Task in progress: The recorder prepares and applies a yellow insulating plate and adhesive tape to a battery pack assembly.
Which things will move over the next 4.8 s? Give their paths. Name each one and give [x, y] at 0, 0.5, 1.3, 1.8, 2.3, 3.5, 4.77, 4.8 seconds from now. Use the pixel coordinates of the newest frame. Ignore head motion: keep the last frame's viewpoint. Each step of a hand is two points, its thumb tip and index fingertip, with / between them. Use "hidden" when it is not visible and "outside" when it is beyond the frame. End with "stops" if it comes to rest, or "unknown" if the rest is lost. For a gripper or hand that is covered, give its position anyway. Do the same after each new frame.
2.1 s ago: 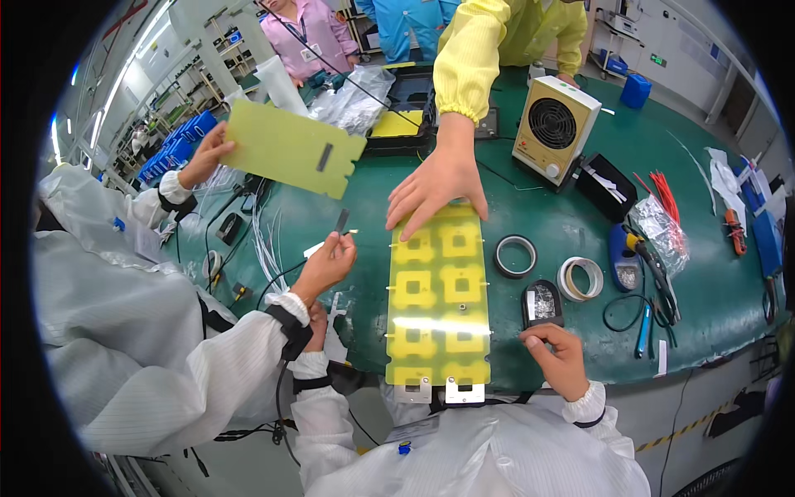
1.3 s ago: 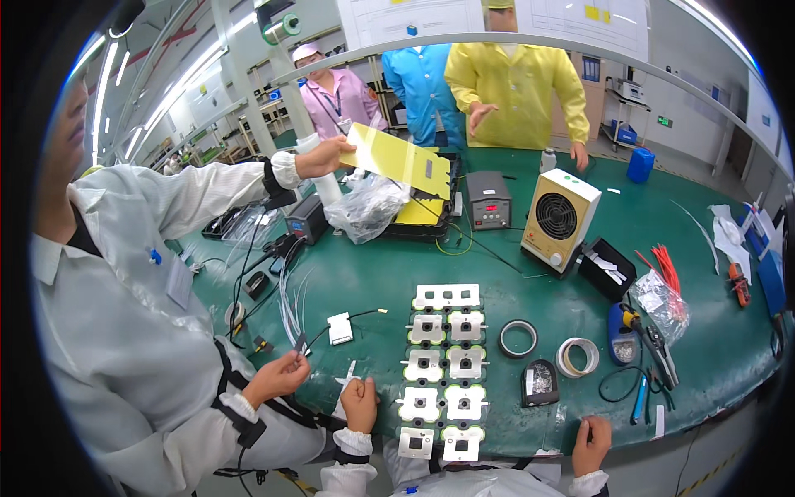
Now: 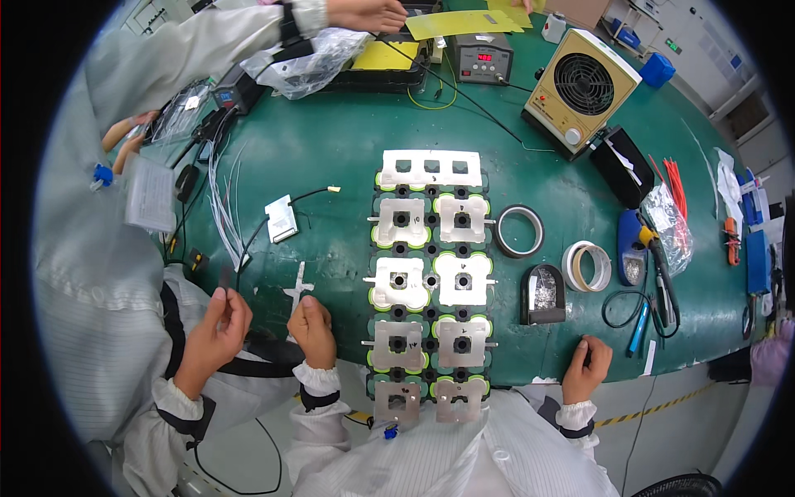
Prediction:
left hand: [304, 295]/[318, 324] [303, 294]/[316, 322] [320, 295]/[329, 318] [321, 295]/[329, 318] [308, 296]/[321, 321] [304, 296]/[316, 323] [316, 290]/[324, 303] [315, 291]/[323, 303]

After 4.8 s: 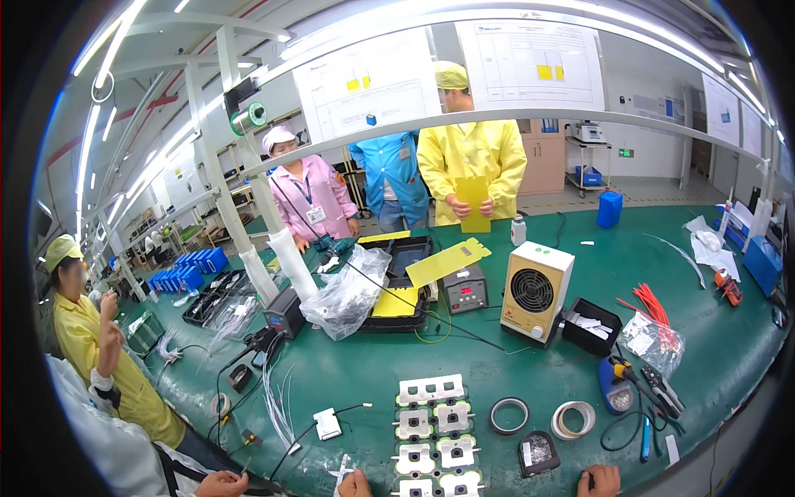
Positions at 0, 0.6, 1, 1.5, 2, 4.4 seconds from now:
left hand: [355, 476]/[361, 486] [344, 479]/[351, 486] [358, 475]/[364, 487] [357, 476]/[363, 487] [366, 483]/[367, 494] [390, 434]/[387, 431]

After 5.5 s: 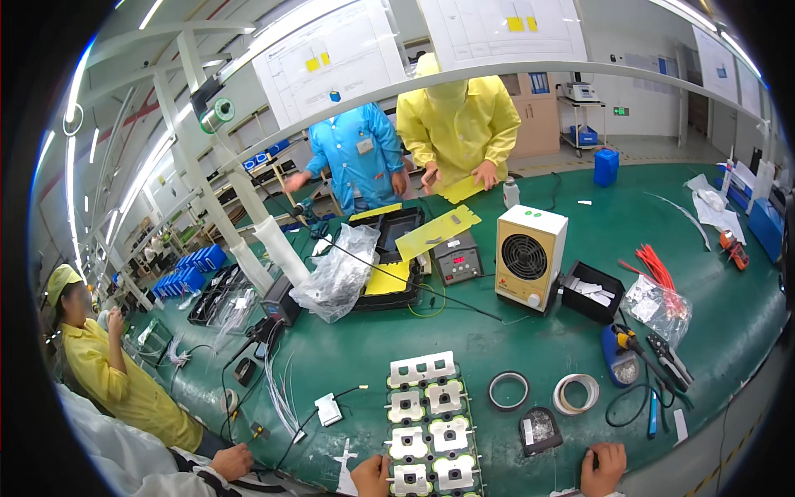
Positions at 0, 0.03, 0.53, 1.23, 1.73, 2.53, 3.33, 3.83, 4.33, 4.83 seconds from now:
yellow insulating plate: hidden hidden hidden hidden hidden [417, 237] [424, 280] [429, 443] stops
left hand: [374, 470]/[375, 462] [373, 470]/[374, 462] [388, 460]/[385, 462] [390, 454]/[386, 469] [388, 452]/[385, 467] [381, 452]/[380, 467] [373, 452]/[376, 466] outside/[391, 490] outside/[396, 494] outside
right hand: [594, 453]/[597, 448] [594, 453]/[597, 448] [595, 452]/[598, 448] [604, 446]/[607, 439] [591, 378]/[590, 379] [460, 267]/[451, 277] [470, 325]/[465, 309] [489, 486]/[488, 446] outside/[493, 482] outside/[498, 494]

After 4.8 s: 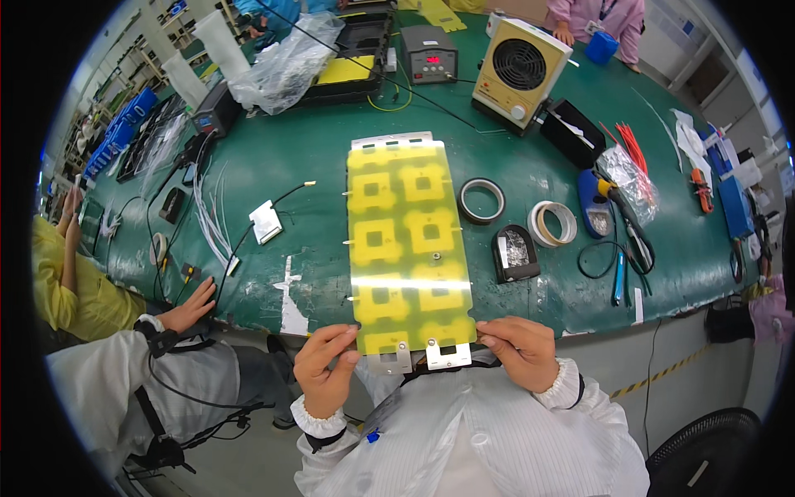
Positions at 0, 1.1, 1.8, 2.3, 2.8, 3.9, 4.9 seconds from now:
right hand: [484, 341]/[482, 326] [475, 344]/[473, 318] [484, 341]/[481, 321] [482, 342]/[484, 324] [476, 348]/[477, 326] stops

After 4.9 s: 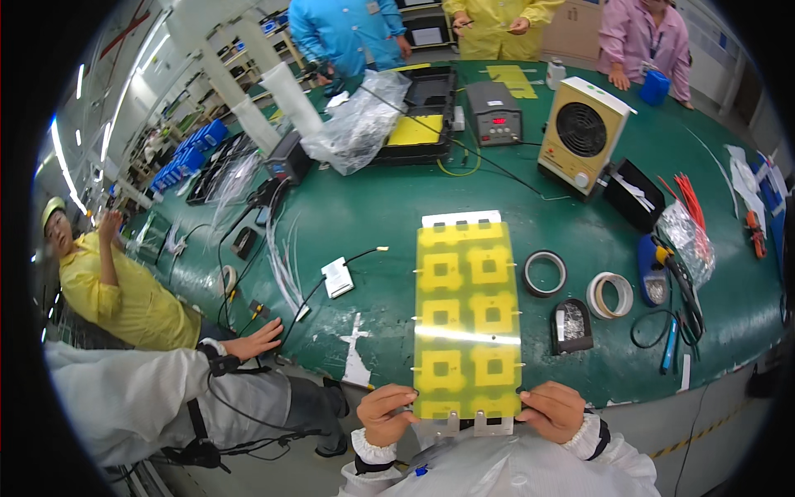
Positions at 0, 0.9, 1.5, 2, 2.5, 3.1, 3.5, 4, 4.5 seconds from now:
left hand: [423, 417]/[411, 393] [442, 419]/[435, 395] [443, 402]/[438, 381] [433, 403]/[427, 380] [426, 406]/[421, 378] [336, 387]/[361, 403] [327, 376]/[335, 364] [310, 365]/[326, 355] [293, 374]/[318, 382]
right hand: [516, 419]/[521, 397] [542, 411]/[552, 388] [544, 403]/[540, 391] [538, 397]/[534, 382] [535, 395]/[533, 378] [543, 435]/[534, 419] outside [581, 414]/[578, 396] [639, 336]/[631, 347]

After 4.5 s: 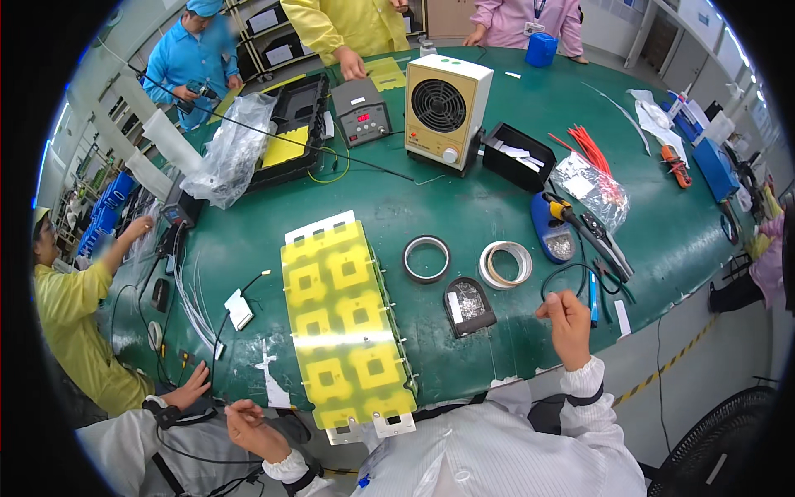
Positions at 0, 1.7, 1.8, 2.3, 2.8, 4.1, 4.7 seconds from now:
translucent filament tape roll: [155, 335] [155, 335] [155, 335] [159, 337] [168, 296] [363, 469] [463, 457]
left hand: [225, 410]/[249, 412] [167, 320]/[172, 309] [154, 288]/[159, 283] [176, 312]/[173, 317] [172, 301]/[166, 294] outside/[333, 432] outside/[476, 483]
right hand: [550, 296]/[546, 309] [539, 310]/[548, 309] [540, 313]/[549, 314] [541, 325]/[545, 332] [536, 330]/[539, 336] outside/[418, 487] [474, 495]/[492, 496]

